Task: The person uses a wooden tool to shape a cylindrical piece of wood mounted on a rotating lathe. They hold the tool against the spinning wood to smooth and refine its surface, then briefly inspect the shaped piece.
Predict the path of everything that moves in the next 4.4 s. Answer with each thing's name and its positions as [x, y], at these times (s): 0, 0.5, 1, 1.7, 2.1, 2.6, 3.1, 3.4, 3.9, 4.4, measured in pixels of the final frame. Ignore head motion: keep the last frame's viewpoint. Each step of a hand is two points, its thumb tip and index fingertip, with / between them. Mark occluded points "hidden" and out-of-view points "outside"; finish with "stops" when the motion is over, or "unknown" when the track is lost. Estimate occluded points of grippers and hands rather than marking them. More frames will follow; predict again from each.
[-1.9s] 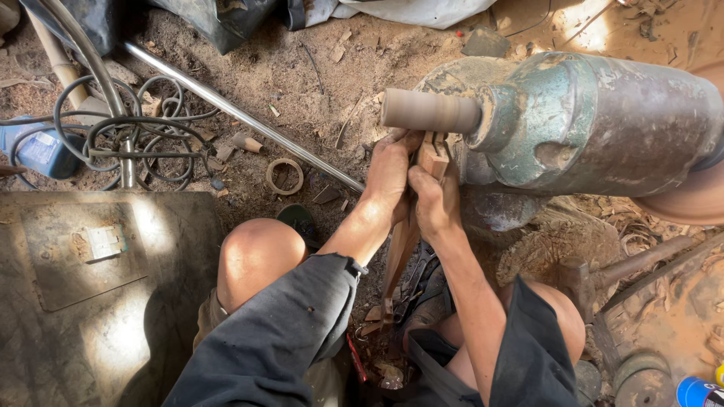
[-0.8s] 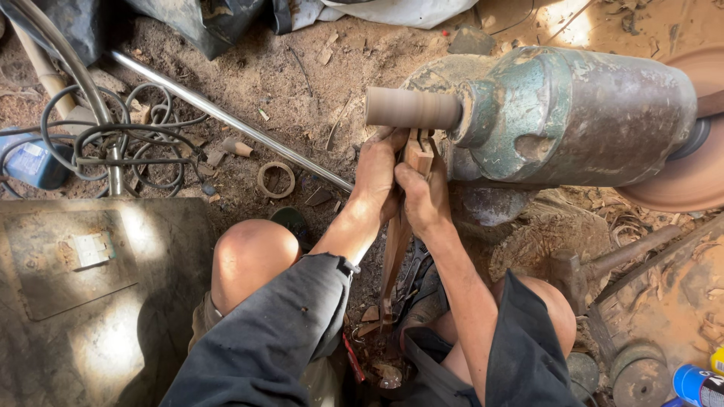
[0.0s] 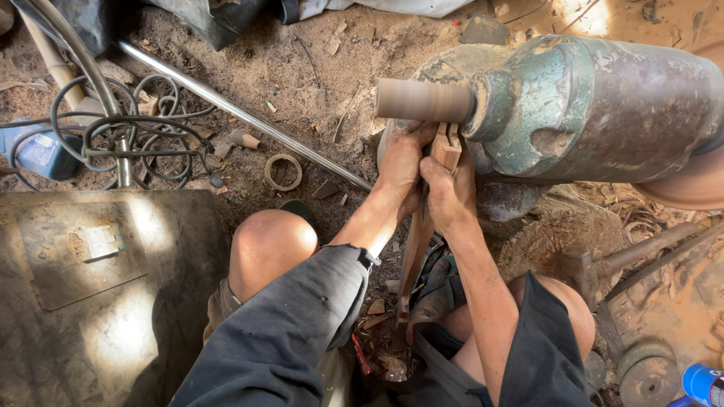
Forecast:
long carved wooden piece with slotted end: [423, 220] [420, 218] [413, 212] [405, 211] [405, 205] [408, 216] [411, 219] [409, 216] [411, 213] [404, 212]
left hand: [435, 127]/[448, 112] [422, 128]/[440, 110] [418, 127]/[436, 114] [407, 120]/[422, 121] [411, 122]/[421, 111] [415, 123]/[424, 111] [407, 131]/[418, 116] [405, 121]/[417, 108] [401, 115]/[411, 107] [400, 117]/[410, 110]
right hand: [426, 165]/[427, 134] [425, 165]/[422, 130] [420, 168]/[416, 135] [410, 167]/[404, 124] [408, 163]/[403, 128] [414, 176]/[407, 156] [402, 188]/[405, 142] [400, 171]/[405, 126] [395, 165]/[402, 125] [394, 169]/[400, 122]

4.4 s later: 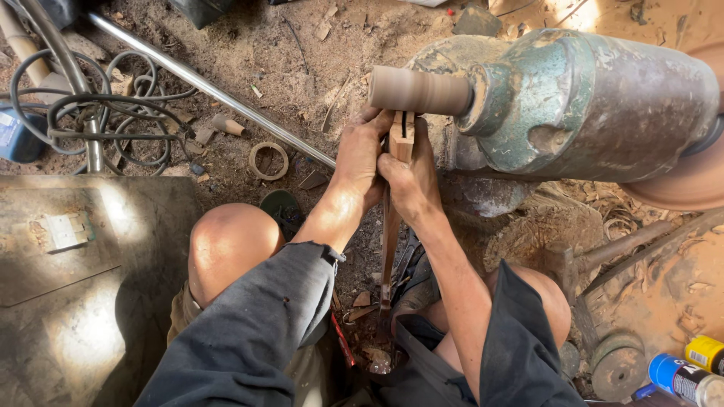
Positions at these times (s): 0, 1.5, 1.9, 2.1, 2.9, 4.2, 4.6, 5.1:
long carved wooden piece with slotted end: [393, 208] [391, 206] [390, 210] [391, 216] [392, 219] [392, 198] [390, 192] [388, 193]
left hand: [388, 107]/[400, 100] [402, 108]/[412, 102] [399, 116]/[408, 101] [403, 123]/[415, 110] [410, 144]/[424, 133] [406, 112]/[415, 112] [399, 108]/[416, 109] [400, 102]/[408, 97]
right hand: [383, 162]/[389, 113] [401, 167]/[392, 127] [395, 175]/[384, 183] [396, 189]/[396, 144] [386, 193]/[399, 161] [392, 151]/[403, 119] [393, 149]/[392, 124] [387, 144]/[390, 118]

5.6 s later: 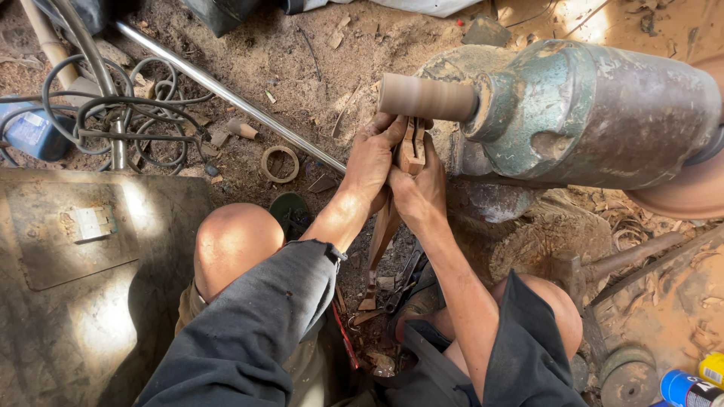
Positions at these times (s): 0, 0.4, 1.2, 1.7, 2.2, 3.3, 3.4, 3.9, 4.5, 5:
long carved wooden piece with slotted end: [391, 203] [397, 217] [408, 218] [410, 221] [400, 239] [400, 239] [395, 243] [409, 223] [417, 211] [417, 211]
left hand: [404, 115]/[415, 108] [408, 146]/[426, 136] [418, 214]/[422, 181] [413, 209]/[424, 185] [407, 144]/[421, 132] [414, 150]/[430, 142] [410, 156]/[410, 141] [399, 150]/[404, 136] [395, 126]/[409, 114] [393, 129]/[409, 117]
right hand: [390, 163]/[399, 135] [390, 198]/[403, 154] [391, 228]/[443, 185] [389, 220]/[436, 180] [396, 195]/[393, 192] [398, 196]/[412, 168] [387, 197]/[393, 168] [435, 163]/[397, 176] [437, 130]/[407, 155] [439, 131]/[403, 154]

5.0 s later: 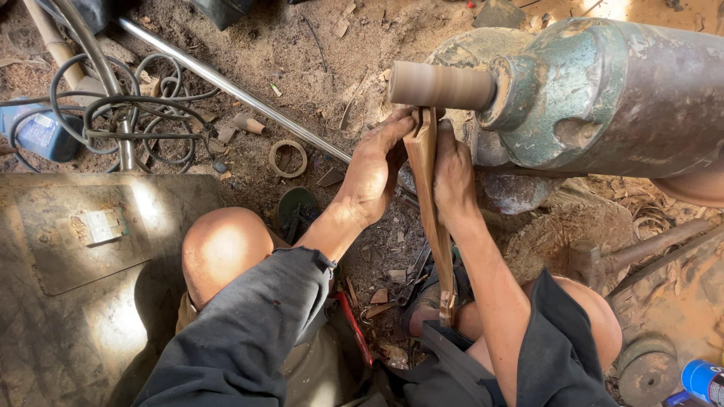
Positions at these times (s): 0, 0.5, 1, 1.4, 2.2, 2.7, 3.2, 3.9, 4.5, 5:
long carved wooden piece with slotted end: [429, 207] [425, 222] [379, 225] [378, 201] [377, 211] [398, 255] [387, 220] [410, 67] [430, 32] [427, 27]
left hand: [403, 121]/[419, 108] [404, 168]/[423, 145] [400, 133]/[407, 122] [412, 107]/[423, 100] [415, 119]/[422, 107] [435, 196]/[437, 179] [313, 199]/[339, 215] [390, 64]/[425, 89] [412, 31]/[428, 41] [410, 25]/[422, 37]
right hand: [451, 122]/[413, 147] [447, 156]/[409, 175] [419, 186]/[403, 184] [398, 168]/[403, 156] [401, 182]/[405, 159] [449, 235]/[452, 192] [401, 263]/[428, 236] [398, 158]/[405, 140] [416, 110]/[418, 109] [417, 100]/[416, 99]

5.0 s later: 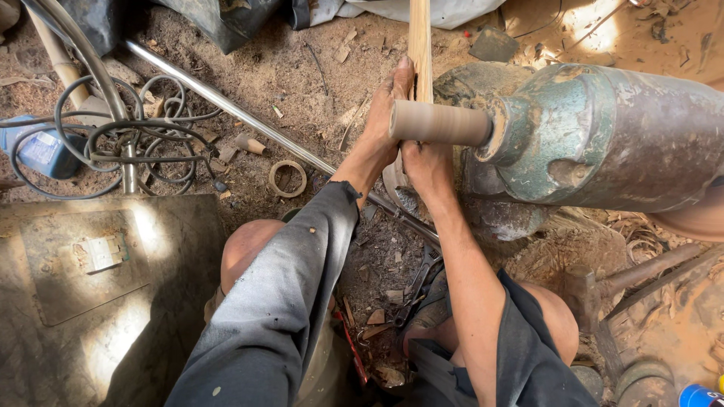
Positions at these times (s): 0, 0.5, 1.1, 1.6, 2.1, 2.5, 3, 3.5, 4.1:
long carved wooden piece with slotted end: [421, 62] [421, 68] [419, 60] [419, 69] [409, 82] [415, 67] [412, 62] [416, 66] [410, 60]
left hand: [404, 61]/[416, 70] [405, 74]/[421, 83] [404, 64]/[410, 73] [404, 80]/[424, 91] [392, 97]/[417, 116] [395, 74]/[423, 96] [393, 64]/[419, 91] [396, 77]/[421, 94] [391, 72]/[418, 94]
right hand: [411, 131]/[409, 130] [408, 144]/[408, 145] [410, 137]/[409, 135] [410, 155]/[408, 157] [409, 168]/[417, 131] [419, 149]/[418, 153] [415, 131]/[417, 125] [417, 147]/[420, 146] [422, 139]/[425, 130]

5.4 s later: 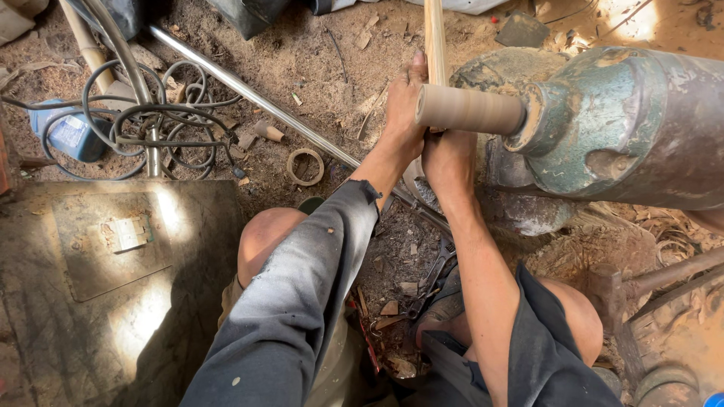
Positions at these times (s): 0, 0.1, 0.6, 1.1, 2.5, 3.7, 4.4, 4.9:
long carved wooden piece with slotted end: [436, 47] [437, 49] [414, 53] [419, 41] [419, 55] [427, 65] [416, 96] [428, 77]
left hand: [418, 52]/[437, 70] [419, 54]/[425, 67] [413, 63]/[403, 71] [412, 43]/[401, 47] [410, 51]/[403, 55] [416, 70]/[405, 70] [398, 67]/[413, 78] [410, 50]/[427, 70]
right hand: [433, 119]/[432, 117] [434, 123]/[432, 116] [412, 139]/[411, 145] [408, 120]/[408, 114] [401, 125]/[397, 126] [406, 146]/[401, 152] [403, 181]/[410, 167] [414, 166]/[419, 155]

